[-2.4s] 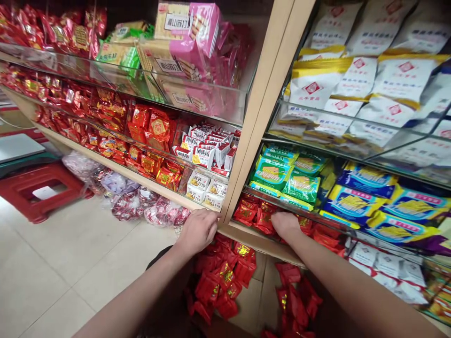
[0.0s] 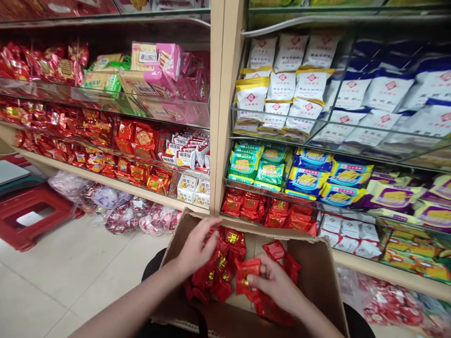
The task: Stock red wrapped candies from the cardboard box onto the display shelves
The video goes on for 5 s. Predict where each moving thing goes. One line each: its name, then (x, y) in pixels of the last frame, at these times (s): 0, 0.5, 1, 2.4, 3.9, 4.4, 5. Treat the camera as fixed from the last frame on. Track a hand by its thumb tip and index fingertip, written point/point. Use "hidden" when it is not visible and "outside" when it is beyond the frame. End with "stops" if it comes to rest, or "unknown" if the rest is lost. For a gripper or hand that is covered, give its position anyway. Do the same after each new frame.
red wrapped candy packet: (247, 275) (246, 262) (253, 271) hidden hidden hidden hidden
red wrapped candy packet: hidden hidden hidden hidden hidden (251, 294) (257, 269)
left hand: (216, 232)/(222, 220) (250, 272)/(252, 263) (252, 280)/(251, 271) (149, 276)/(152, 279) (148, 278)/(150, 282) (146, 276)/(145, 280) (138, 258)/(140, 254)
right hand: (249, 278)/(250, 272) (259, 259)/(255, 261) (264, 256)/(262, 255) (254, 207)/(252, 201) unknown

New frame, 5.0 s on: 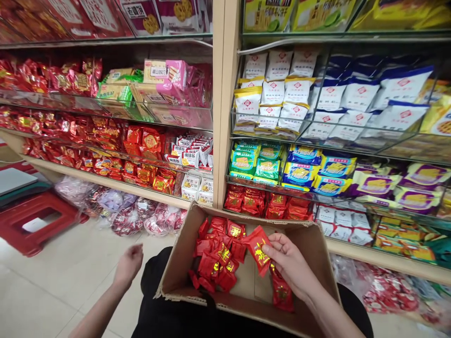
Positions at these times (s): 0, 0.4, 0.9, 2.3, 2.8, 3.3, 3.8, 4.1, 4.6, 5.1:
red wrapped candy packet: (259, 249) (242, 245) (245, 249) hidden hidden hidden hidden hidden hidden hidden
red wrapped candy packet: hidden hidden hidden hidden hidden hidden (242, 246) (249, 245) (245, 237) (252, 255)
left hand: (151, 249)/(152, 246) (240, 249)/(242, 234) (247, 256)/(247, 252) (205, 201)/(206, 205) (205, 200)/(207, 204) (205, 201)/(207, 203) (219, 218)/(224, 211) (242, 231)/(244, 241) (242, 232)/(239, 228) (252, 258)/(249, 240)
right hand: (265, 246)/(269, 241) (251, 251)/(252, 242) (246, 252)/(247, 229) (237, 205)/(237, 203) (230, 246)/(230, 252) (233, 280)/(227, 262) (246, 249)/(254, 248) (259, 237)/(261, 244) (257, 259)/(251, 259) (254, 250)/(252, 238)

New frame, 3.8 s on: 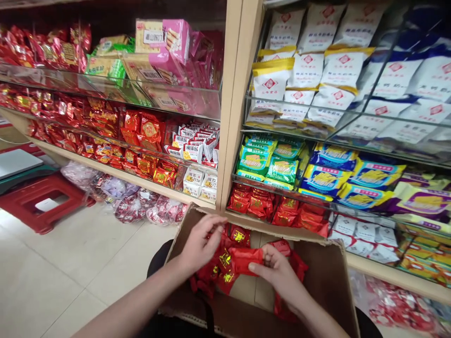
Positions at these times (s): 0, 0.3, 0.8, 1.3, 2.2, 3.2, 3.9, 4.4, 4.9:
red wrapped candy packet: (246, 260) (255, 263) (250, 253) (257, 275) hidden hidden hidden hidden hidden
left hand: (221, 227)/(227, 218) (248, 247)/(248, 257) (247, 248)/(244, 241) (258, 283)/(254, 255) (206, 199)/(208, 193) (204, 202)/(209, 199) stops
right hand: (250, 265)/(259, 264) (268, 256)/(269, 263) (263, 282)/(256, 282) (259, 269)/(257, 251) (261, 212)/(261, 206) (257, 211)/(259, 213) unknown

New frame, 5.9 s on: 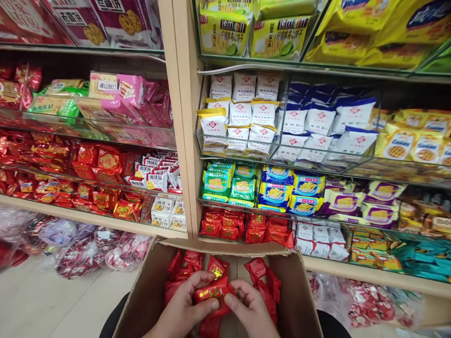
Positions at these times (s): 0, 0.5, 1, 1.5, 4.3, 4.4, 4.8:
red wrapped candy packet: (213, 295) (226, 281) (225, 281) (236, 244) hidden hidden hidden
left hand: (218, 297)/(218, 278) (219, 268)/(224, 266) (223, 284)/(226, 285) (187, 254)/(192, 241) (169, 237)/(170, 245) stops
right hand: (227, 294)/(225, 290) (239, 281)/(239, 277) (237, 285)/(240, 276) (240, 253)/(241, 242) (258, 292)/(247, 283) (265, 288)/(256, 279) (267, 296)/(260, 295)

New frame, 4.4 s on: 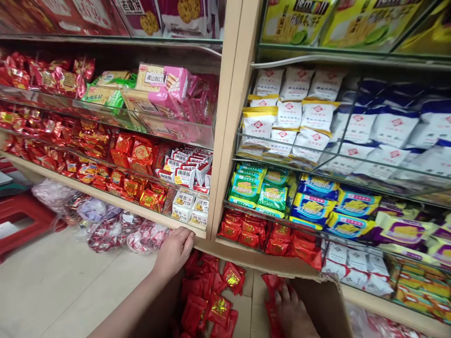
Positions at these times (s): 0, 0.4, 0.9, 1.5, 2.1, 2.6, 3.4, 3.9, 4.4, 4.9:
red wrapped candy packet: hidden hidden hidden (257, 298) (251, 300) (255, 305) (252, 233) hidden hidden hidden
left hand: (193, 234)/(193, 242) (193, 234)/(193, 241) (196, 243)/(200, 234) (255, 285)/(257, 280) (248, 284)/(246, 261) (251, 289)/(255, 286) (198, 231)/(200, 227) (193, 235)/(194, 242) stops
right hand: (285, 305)/(274, 292) (288, 315)/(278, 310) unknown

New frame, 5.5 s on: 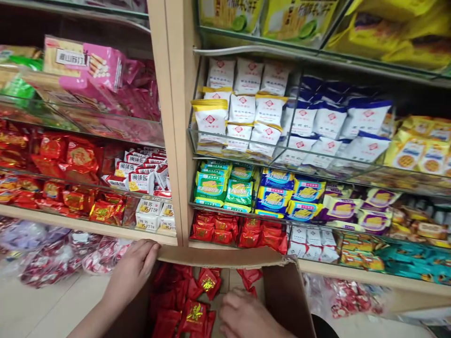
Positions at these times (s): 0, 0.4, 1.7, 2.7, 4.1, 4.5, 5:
left hand: (158, 248)/(159, 251) (157, 249)/(158, 252) (217, 316)/(216, 299) (215, 321)/(212, 287) (155, 253)/(159, 252) stops
right hand: (226, 329)/(221, 326) (242, 310)/(232, 294) (231, 318)/(232, 322) (230, 328)/(230, 316) unknown

